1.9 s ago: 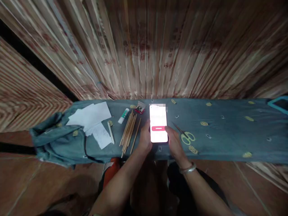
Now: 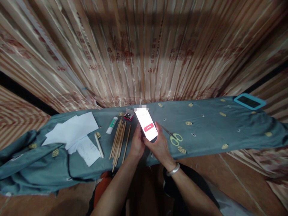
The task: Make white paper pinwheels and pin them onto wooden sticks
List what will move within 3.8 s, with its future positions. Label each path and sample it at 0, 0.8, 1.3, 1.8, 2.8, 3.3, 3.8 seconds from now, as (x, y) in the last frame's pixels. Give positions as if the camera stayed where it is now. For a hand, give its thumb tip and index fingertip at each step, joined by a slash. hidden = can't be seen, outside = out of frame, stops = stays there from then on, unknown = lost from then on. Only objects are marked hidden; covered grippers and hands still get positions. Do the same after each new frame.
smartphone: (147, 124) (206, 112) (231, 118) (231, 120) (233, 127) stops
bunch of wooden sticks: (119, 141) (119, 141) (119, 141) (119, 141) (118, 140) (121, 137) (120, 133)
left hand: (140, 123)/(146, 122) (134, 122)/(140, 121) (134, 122)/(139, 122) (136, 121)/(141, 121) (126, 149)/(127, 139) (125, 148)/(126, 138) (122, 149)/(126, 136)
right hand: (144, 137)/(155, 122) (202, 120)/(214, 116) (223, 121)/(239, 121) unknown

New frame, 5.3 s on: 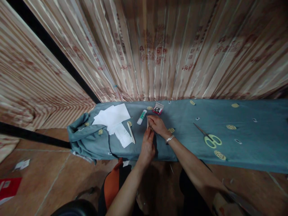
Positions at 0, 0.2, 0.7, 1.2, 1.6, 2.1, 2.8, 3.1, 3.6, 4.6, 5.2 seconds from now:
white paper square: (119, 113) (119, 113) (119, 113) (119, 113) (119, 113) (117, 116) (118, 117) (118, 116) (128, 104) (179, 133) (180, 135)
left hand: (151, 144)/(155, 129) (152, 142)/(154, 126) (154, 140)/(152, 124) (160, 139)/(160, 129) (159, 138)/(159, 124) (158, 140)/(159, 127) (160, 139)/(160, 129) (161, 140)/(161, 131) (154, 136)/(155, 126) (168, 145)/(172, 135) (173, 145)/(176, 146)
right hand: (149, 119)/(145, 117) (149, 118)/(145, 116) (150, 117)/(147, 114) (130, 117)/(132, 119) (124, 121)/(125, 122) (123, 121)/(124, 122) (123, 125)/(125, 122) (123, 120)/(124, 121) (134, 106)/(136, 108) (182, 148)/(178, 146) (198, 147)/(191, 140)

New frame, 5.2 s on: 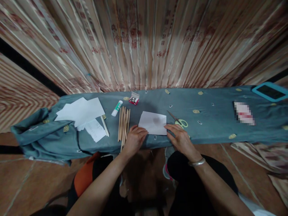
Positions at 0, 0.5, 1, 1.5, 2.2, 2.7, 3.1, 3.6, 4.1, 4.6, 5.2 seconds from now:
white paper square: (153, 123) (153, 122) (155, 121) (158, 122) (174, 107) (173, 105) (168, 107) (166, 108) (160, 114) (150, 124) (152, 124)
white paper square: hidden hidden (158, 135) (159, 133) (155, 126) (138, 118) (94, 111) (93, 116) stops
left hand: (146, 134)/(149, 134) (146, 134)/(147, 135) (145, 133)/(148, 122) (145, 131)/(151, 126) (144, 131)/(146, 133) (124, 122)/(128, 120) (88, 123)/(90, 119) (86, 127)/(89, 123) (117, 130)/(113, 117) (146, 138)/(149, 135) (150, 142)/(157, 133)
right hand: (167, 132)/(162, 127) (161, 137)/(160, 131) (164, 129)/(164, 134) (172, 121)/(171, 124) (192, 112)/(192, 115) (190, 112)/(190, 114) (184, 114)/(184, 115) (182, 115)/(182, 116) (172, 121)/(171, 121) (160, 139)/(157, 140) (162, 130)/(160, 131)

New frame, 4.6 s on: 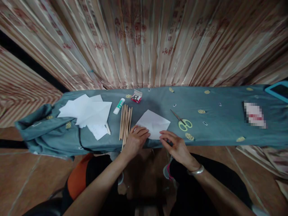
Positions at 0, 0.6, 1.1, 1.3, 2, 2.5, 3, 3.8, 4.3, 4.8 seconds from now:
left hand: (147, 137)/(151, 134) (152, 142)/(160, 133) (155, 145)/(159, 133) (156, 145)/(157, 132) (156, 144)/(156, 131) (156, 144)/(156, 131) (157, 143)/(157, 130) (157, 143)/(156, 130) (155, 141)/(156, 130) (154, 141)/(157, 130)
right hand: (162, 139)/(159, 139) (165, 130)/(162, 130) (161, 121)/(161, 121) (161, 121)/(161, 121) (162, 119)/(161, 121) (162, 120)/(161, 121) (162, 120)/(161, 121) (159, 122)/(163, 114) (172, 126)/(176, 118) (179, 125)/(176, 116)

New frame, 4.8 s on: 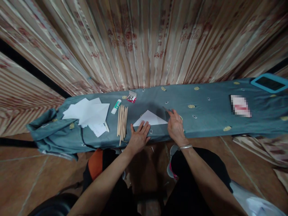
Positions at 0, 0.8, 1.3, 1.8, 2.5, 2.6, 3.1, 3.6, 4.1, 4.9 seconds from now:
white paper square: (149, 119) (148, 119) (148, 119) (149, 109) (148, 116) (150, 117) (148, 119) (147, 120) (146, 121) (147, 123)
left hand: (148, 136)/(151, 126) (140, 145)/(141, 130) (140, 144)/(141, 131) (144, 121)/(131, 109) (147, 118)/(135, 108) (146, 119)/(136, 109) (140, 121)/(130, 110) (136, 128)/(146, 124) (139, 129)/(146, 127) (140, 130)/(141, 122)
right hand: (169, 120)/(167, 111) (157, 121)/(159, 115) (156, 119)/(157, 117) (156, 118)/(157, 119) (151, 119)/(151, 123) (152, 118)/(152, 121) (155, 121)/(160, 109) (159, 125)/(152, 120) (156, 127)/(151, 125) (156, 125)/(156, 126)

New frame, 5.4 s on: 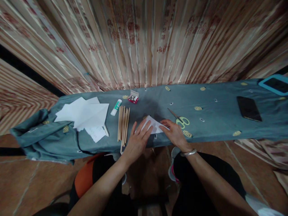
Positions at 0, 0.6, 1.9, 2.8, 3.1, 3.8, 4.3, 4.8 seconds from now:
left hand: (146, 136)/(153, 127) (154, 146)/(156, 131) unknown
right hand: (160, 126)/(159, 123) (159, 125)/(159, 121) (156, 129)/(159, 120) (171, 129)/(166, 123) (172, 128)/(165, 123) (164, 128)/(163, 125) (166, 126)/(167, 126) (173, 126)/(173, 124)

